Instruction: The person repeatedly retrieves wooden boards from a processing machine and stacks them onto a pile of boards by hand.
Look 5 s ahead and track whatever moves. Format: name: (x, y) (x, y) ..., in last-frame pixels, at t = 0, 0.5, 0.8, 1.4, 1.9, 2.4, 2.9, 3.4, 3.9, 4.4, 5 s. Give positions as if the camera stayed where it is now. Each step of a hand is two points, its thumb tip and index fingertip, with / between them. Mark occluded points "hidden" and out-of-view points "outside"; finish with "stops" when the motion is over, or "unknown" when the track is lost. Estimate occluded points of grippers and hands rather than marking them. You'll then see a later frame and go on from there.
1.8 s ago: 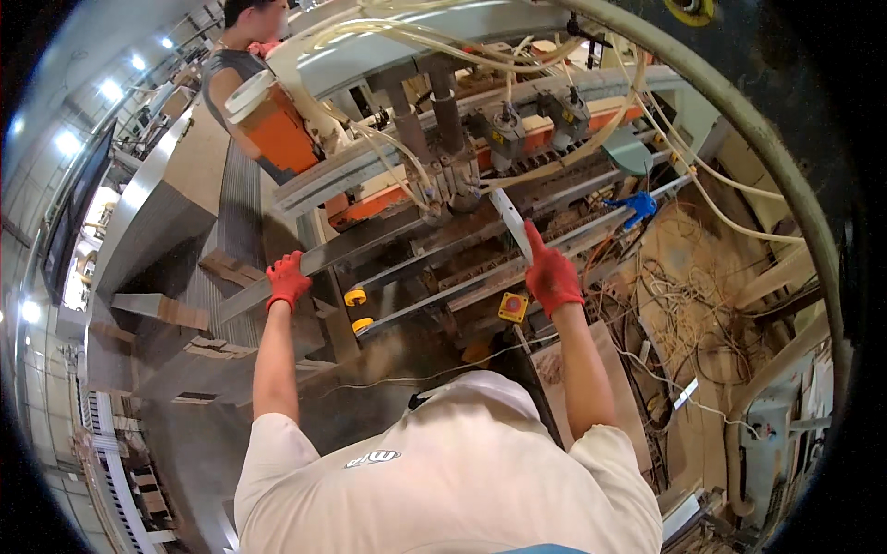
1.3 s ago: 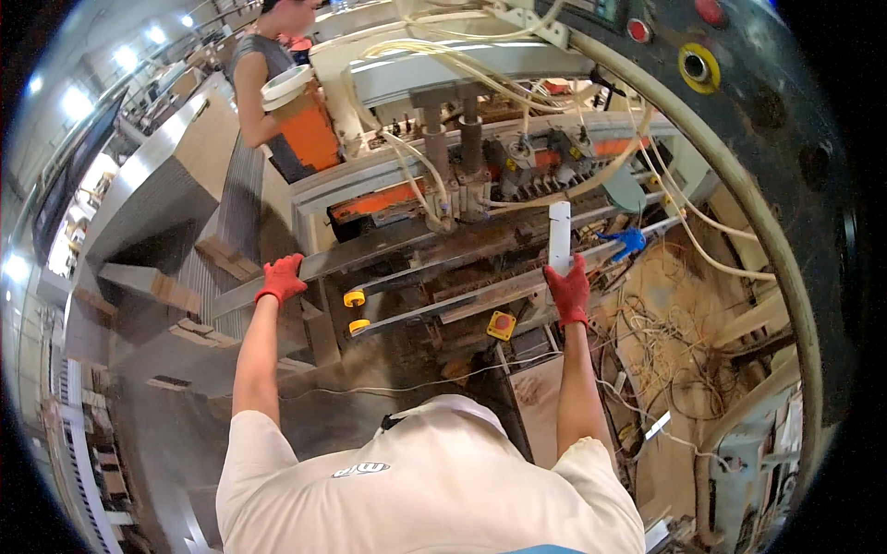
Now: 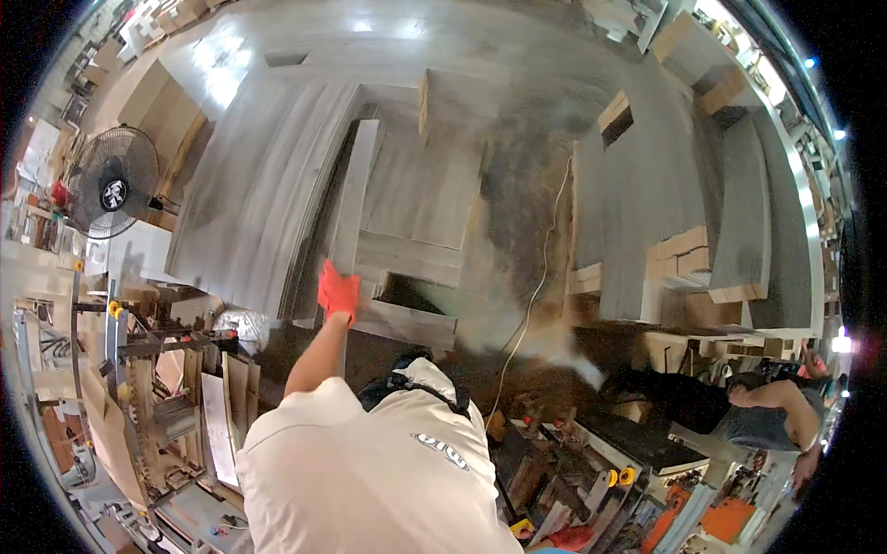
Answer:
long grey wooden board: (346, 235) (392, 185) hidden hidden hidden hidden hidden hidden hidden hidden hidden
long grey wooden board: hidden hidden hidden (781, 310) (781, 310) (781, 310) (781, 310) (781, 310) (758, 204) (746, 219) (678, 460)
left hand: (354, 279)/(329, 261) (382, 213)/(368, 199) (588, 414)/(598, 417) outside outside outside outside unknown
right hand: (582, 526)/(588, 534) (590, 535)/(596, 542) (634, 488)/(662, 475) outside outside outside outside (588, 511)/(586, 508) (596, 508)/(590, 508) (599, 503)/(595, 503) (663, 551)/(677, 553)

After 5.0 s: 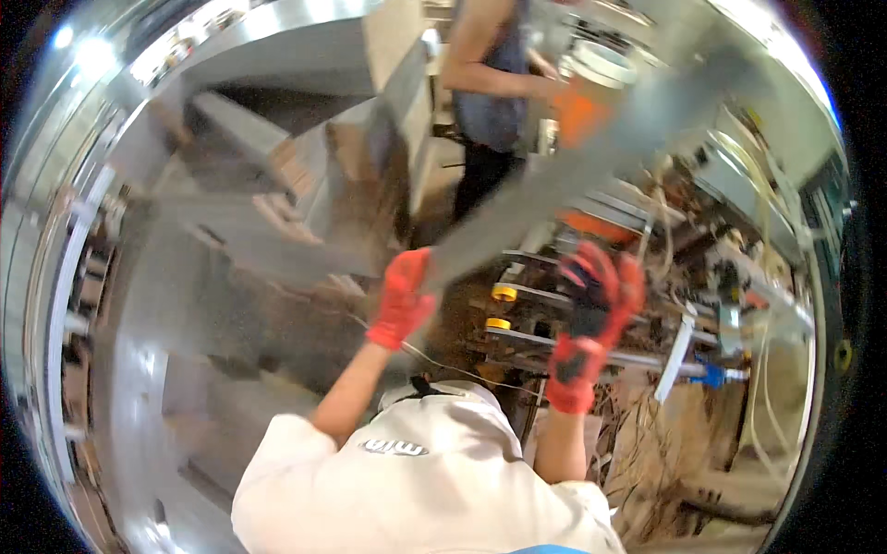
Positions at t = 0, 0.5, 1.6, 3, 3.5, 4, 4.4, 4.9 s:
long grey wooden board: (506, 215) (484, 299) (513, 225) (500, 216) (494, 222) (499, 223) (497, 218) (491, 218)
short white push stick with holes: (675, 357) (675, 357) (652, 341) (658, 332) stops
left hand: (440, 292)/(427, 257) (447, 295)/(449, 265) (460, 224)/(468, 202) (449, 220)/(462, 198) (456, 223)/(467, 203) (456, 224)/(468, 203) (457, 222)/(467, 203) (444, 226)/(460, 195)
right hand: (586, 316)/(619, 260) (654, 379)/(647, 362) (642, 370)/(647, 362) (641, 353)/(644, 350) (641, 357)/(640, 356) (641, 356)/(645, 352) (640, 353)/(643, 350) (632, 354)/(646, 340)

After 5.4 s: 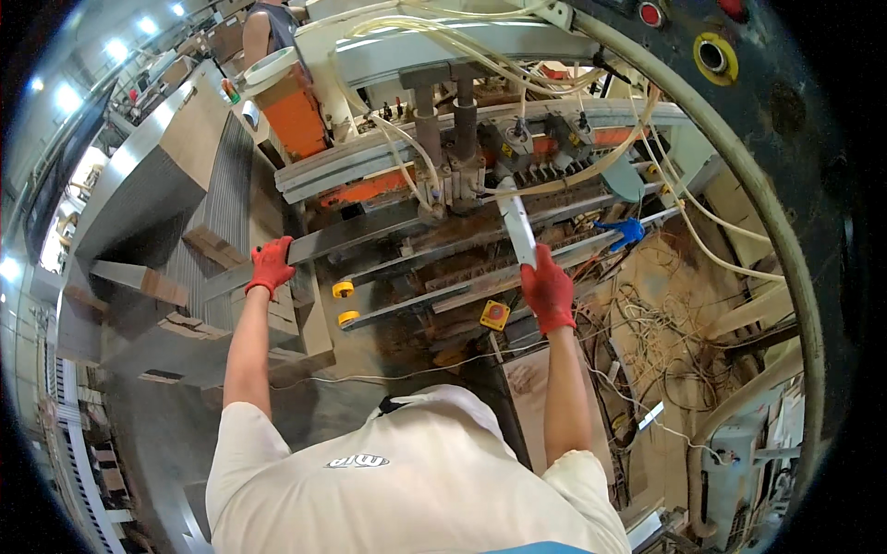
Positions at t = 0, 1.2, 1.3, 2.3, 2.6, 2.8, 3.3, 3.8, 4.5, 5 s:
long grey wooden board: (333, 238) (325, 522) (329, 529) hidden hidden hidden hidden hidden hidden hidden
long grey wooden board: (121, 273) (121, 273) (121, 273) (121, 273) (121, 273) (119, 277) (142, 276) (193, 329) (342, 275) (341, 234)
short white push stick with holes: (518, 227) hidden hidden (537, 248) (537, 248) (537, 248) (537, 248) (537, 248) (555, 232) (532, 239)
left hand: (291, 268)/(289, 241) (371, 529)/(358, 544) (374, 532)/(363, 548) (328, 469)/(315, 482) (210, 362)/(196, 362) (141, 279)/(130, 291) (173, 281)/(166, 287) (219, 334)/(208, 324) (291, 306)/(285, 282) (310, 262)/(305, 239)
right hand: (528, 266)/(538, 252) (441, 258)/(436, 238) (440, 259)/(435, 239) (448, 238)/(447, 235) (419, 270)/(431, 272) (412, 279)/(421, 283) (407, 288)/(417, 291) (400, 290)/(408, 291) (543, 260)/(569, 250) (532, 280)/(542, 267)

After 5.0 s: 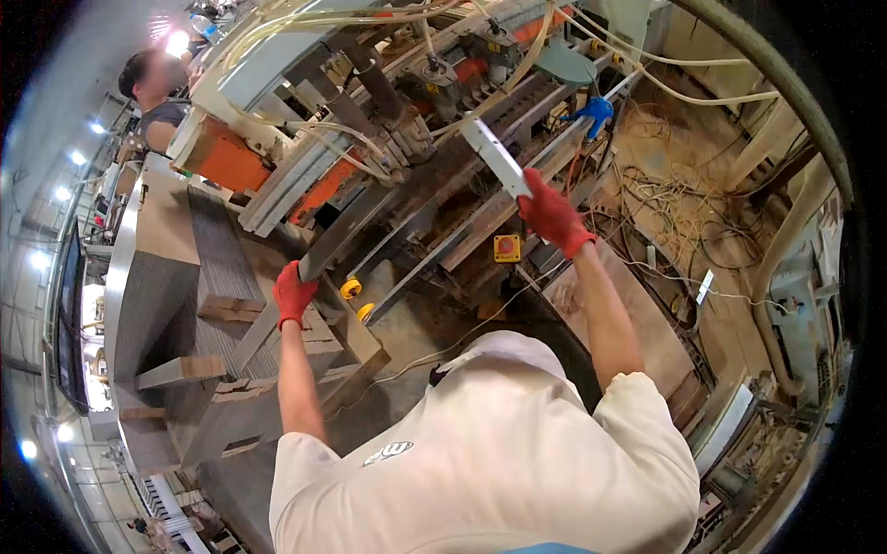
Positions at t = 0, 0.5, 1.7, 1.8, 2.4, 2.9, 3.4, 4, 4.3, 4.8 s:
long grey wooden board: (333, 242) (322, 245) (332, 252) (332, 254) (330, 257) (328, 251) (321, 259) (331, 259) (353, 330) (409, 459)
short white push stick with holes: (499, 161) (475, 162) (479, 164) (477, 164) (477, 165) (475, 164) (474, 165) (512, 141) (513, 155) (513, 155)
left hand: (315, 281)/(301, 264) (308, 278)/(297, 262) (310, 283)/(299, 265) (310, 283)/(299, 266) (307, 284)/(296, 267) (305, 284)/(294, 264) (305, 292)/(291, 267) (311, 300)/(299, 276) (334, 379)/(307, 364) (368, 521)/(367, 533)
right hand: (521, 200)/(525, 182) (496, 183)/(501, 176) (510, 187)/(514, 170) (502, 172)/(518, 183) (499, 176)/(517, 185) (504, 181)/(511, 176) (499, 187)/(503, 175) (519, 160)/(540, 154) (491, 201)/(500, 179) (347, 360)/(325, 324)

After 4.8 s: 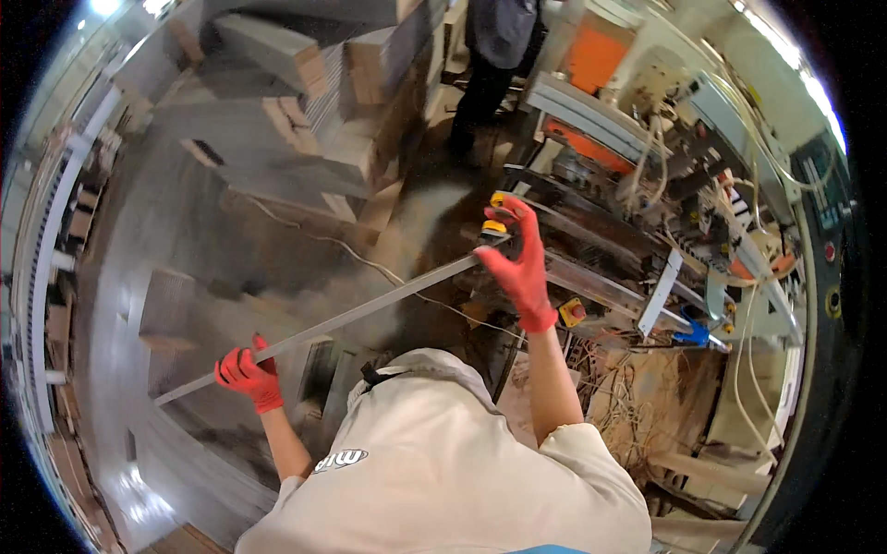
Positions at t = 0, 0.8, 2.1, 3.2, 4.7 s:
long grey wooden board: (326, 328) (274, 379) (249, 384) hidden hidden
long grey wooden board: (263, 35) (263, 35) (263, 35) (263, 35) (349, 138)
left hand: (256, 341)/(245, 349) (216, 423)/(206, 442) (267, 426)/(238, 424) (304, 383)/(284, 386) (331, 113)/(335, 96)
right hand: (484, 242)/(505, 203) (406, 252)/(416, 215) (467, 199)/(471, 171) (522, 211)/(529, 202) (491, 224)/(501, 228)

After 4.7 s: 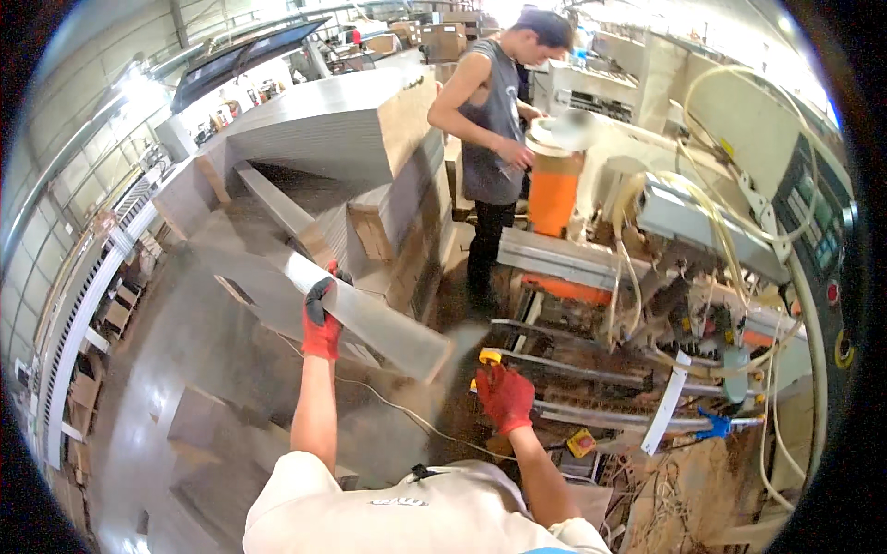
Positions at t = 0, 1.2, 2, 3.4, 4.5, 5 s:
long grey wooden board: (346, 307) (507, 333) (510, 304) stops
short white push stick with holes: (667, 403) (672, 417) (647, 390) (641, 387) stops
left hand: (327, 287)/(332, 269) (434, 323)/(449, 296) (462, 304)/(468, 287) (460, 300)/(469, 279) stops
right hand: (482, 376)/(495, 376) (644, 440)/(655, 432) (630, 431)/(654, 405) (637, 420)/(648, 406) (638, 416)/(646, 407) (640, 405)/(635, 416)

